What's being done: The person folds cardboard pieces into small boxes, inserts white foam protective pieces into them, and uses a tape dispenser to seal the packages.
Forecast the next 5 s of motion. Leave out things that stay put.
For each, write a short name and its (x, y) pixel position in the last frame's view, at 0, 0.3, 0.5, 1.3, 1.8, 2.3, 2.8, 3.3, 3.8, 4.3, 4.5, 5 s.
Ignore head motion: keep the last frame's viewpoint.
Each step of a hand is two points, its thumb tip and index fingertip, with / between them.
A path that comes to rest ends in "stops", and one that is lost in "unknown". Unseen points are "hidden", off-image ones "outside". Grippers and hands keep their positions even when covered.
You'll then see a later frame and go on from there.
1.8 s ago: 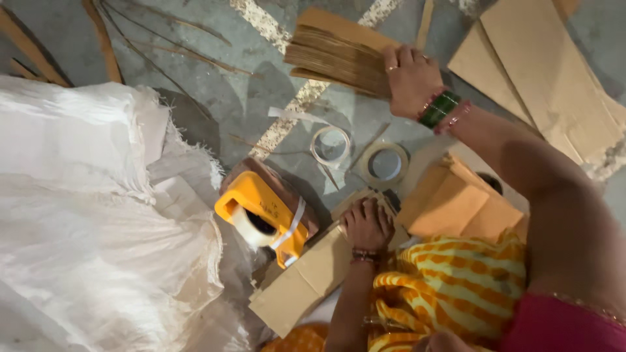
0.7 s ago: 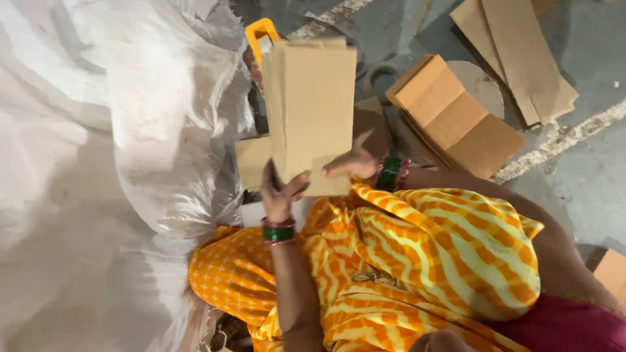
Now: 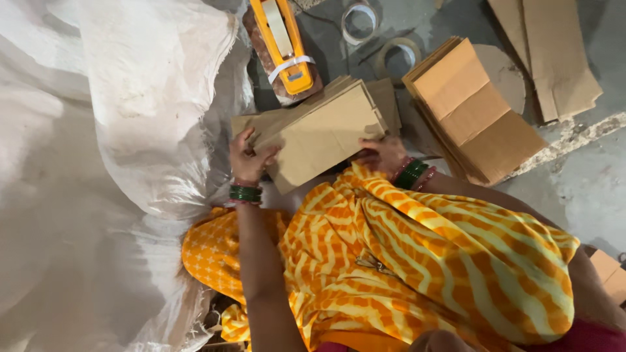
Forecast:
stack of flat cardboard sheets: (323, 135) (317, 133) (317, 131) (315, 124) stops
bundle of orange-brown cardboard sheets: hidden hidden hidden (317, 129) (331, 138) (327, 136) (315, 137) (308, 143) (352, 113) (354, 116) (359, 117) (369, 122)
left hand: (272, 148)/(253, 129) (282, 147)/(245, 137) (288, 151)/(246, 144) (296, 167)/(255, 159) (285, 177)/(275, 185) (258, 175)/(235, 163) (292, 155)/(246, 149) (285, 144)/(249, 150) (330, 181)/(315, 172) (338, 185)/(326, 173) (345, 187)/(332, 179) (376, 194)/(373, 193)
right hand: (365, 144)/(364, 147) (371, 130)/(397, 102) (358, 134)/(381, 95) (355, 135)/(374, 105) (382, 131)/(385, 89) (378, 134)/(371, 92) (357, 144)/(364, 117) (347, 189)/(343, 172) (371, 116)/(379, 97) (370, 115)/(380, 95) (370, 114)/(382, 91) (366, 125)/(376, 105)

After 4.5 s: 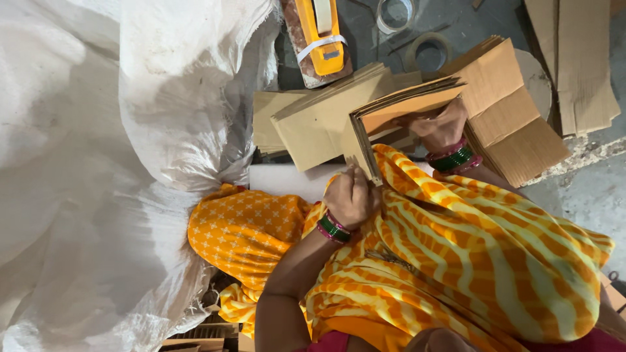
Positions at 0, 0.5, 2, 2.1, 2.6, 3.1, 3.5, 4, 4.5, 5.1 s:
bundle of orange-brown cardboard sheets: (389, 110) (400, 116) (531, 115) (533, 113) (516, 94) stops
bundle of orange-brown cardboard sheets: hidden hidden hidden hidden hidden hidden hidden (353, 119) (354, 133) (348, 127)
left hand: (367, 178)/(356, 167) (399, 189)/(397, 188) (501, 74)/(515, 48) (497, 76)/(509, 55) (338, 125)/(303, 98) (322, 136)/(280, 127) (318, 137)/(275, 130) (313, 144)/(281, 131) (295, 154)/(291, 150) (316, 144)/(268, 121)
right hand: (399, 109)/(416, 87) (393, 120)/(408, 101) (544, 170)/(571, 172) (543, 172)/(569, 175) (519, 153)/(532, 154) (383, 122)/(399, 109) (384, 122)/(404, 99) (394, 119)/(416, 102) (418, 120)/(420, 92) (395, 134)/(410, 105)

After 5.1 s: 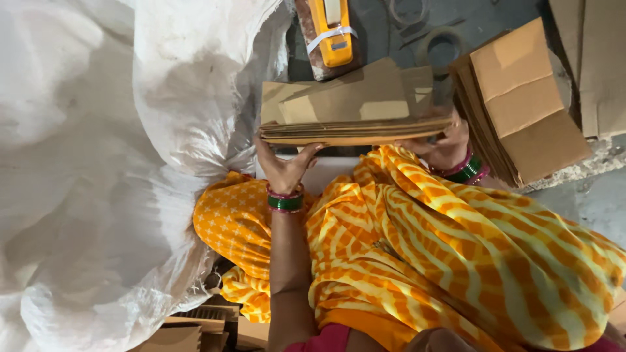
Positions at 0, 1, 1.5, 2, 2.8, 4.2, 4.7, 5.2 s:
bundle of orange-brown cardboard sheets: (352, 130) (327, 153) (369, 107) (379, 109) (379, 107) (382, 103) (376, 129) (362, 113)
left hand: (320, 146)/(274, 120) (305, 127)/(267, 125) (334, 138)/(301, 134) (359, 168)/(347, 161) (359, 165)/(353, 163) (395, 182)/(373, 173) (404, 190)/(384, 175) (312, 138)/(307, 130)
right hand: (400, 139)/(416, 111) (365, 190)/(354, 197) (399, 119)/(424, 93) (409, 115)/(430, 90) (399, 114)/(440, 81) (406, 103)/(453, 80) (388, 139)/(411, 112) (421, 124)/(437, 109)

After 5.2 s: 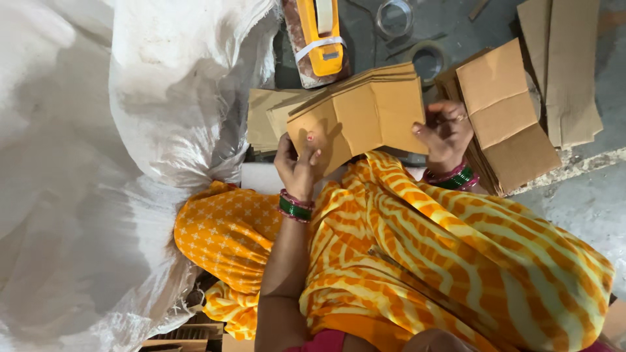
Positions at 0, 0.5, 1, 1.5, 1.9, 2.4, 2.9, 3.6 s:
bundle of orange-brown cardboard sheets: (360, 115) (360, 110) (346, 129) (349, 131) (358, 132) (377, 143) (364, 125) (350, 123)
left hand: (308, 140)/(303, 131) (300, 144)/(289, 126) (281, 135)/(272, 136) (287, 143)/(279, 140) (310, 146)/(299, 146) (343, 167)/(336, 151) (317, 136)/(297, 126) (322, 146)/(288, 128)
right hand: (417, 127)/(433, 113) (397, 145)/(409, 121) (397, 158)/(399, 162) (401, 157)/(402, 156) (395, 158)/(398, 160) (391, 175)/(396, 170) (398, 123)/(411, 102) (382, 128)/(409, 92)

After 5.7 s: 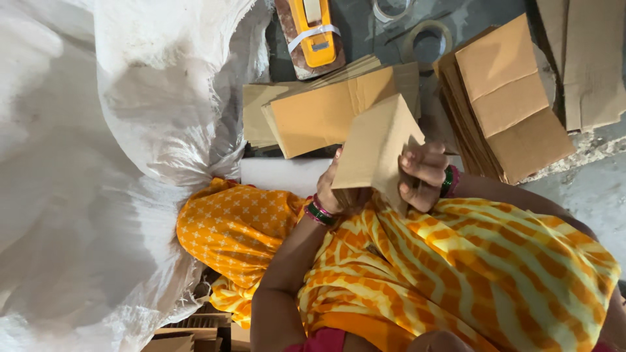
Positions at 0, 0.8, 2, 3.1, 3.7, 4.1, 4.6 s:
bundle of orange-brown cardboard sheets: (379, 152) (405, 155) (412, 111) (523, 95) stops
single creased cardboard sheet: (328, 110) (328, 110) (328, 110) (328, 110) (340, 100) (336, 96) (344, 93)
left hand: (343, 155)/(365, 144) (401, 181)/(399, 169) (380, 139)/(354, 118) (402, 85)/(395, 60) (307, 138)/(280, 119) (299, 125)/(273, 103) (277, 128)/(280, 124)
right hand: (396, 181)/(397, 186) (398, 179)/(421, 168) (418, 163)/(426, 145) (605, 177)/outside (381, 117)/(404, 81) (385, 113)/(398, 93) (434, 80)/(411, 72)

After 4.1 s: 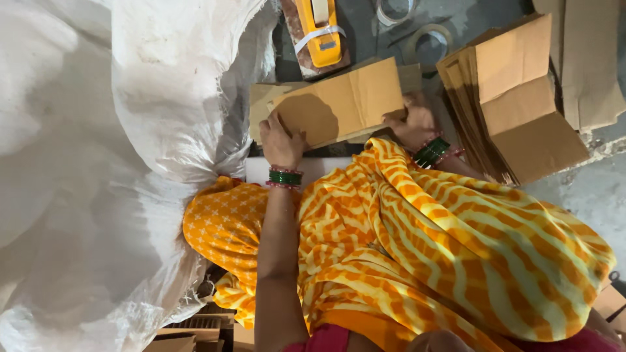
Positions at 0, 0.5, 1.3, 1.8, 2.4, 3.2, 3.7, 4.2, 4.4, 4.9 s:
bundle of tan cardboard sheets: hidden hidden hidden (342, 114) (381, 118) (363, 119) (349, 119) (349, 128) (360, 125) (507, 119)
left hand: (300, 132)/(275, 110) (279, 134)/(282, 130) (314, 140)/(275, 117) (308, 138)/(280, 129) (324, 145)/(300, 143) (370, 161)/(350, 153) (316, 133)/(271, 122) (339, 145)/(320, 125) (353, 148)/(333, 124) (438, 113)/(435, 74)
right hand: (386, 121)/(399, 101) (434, 89)/(412, 81) (384, 117)/(399, 93) (384, 125)/(398, 104) (397, 111)/(443, 81) (380, 130)/(386, 123) (393, 138)/(400, 114) (361, 180)/(354, 148) (378, 164)/(374, 132) (550, 164)/(561, 146)

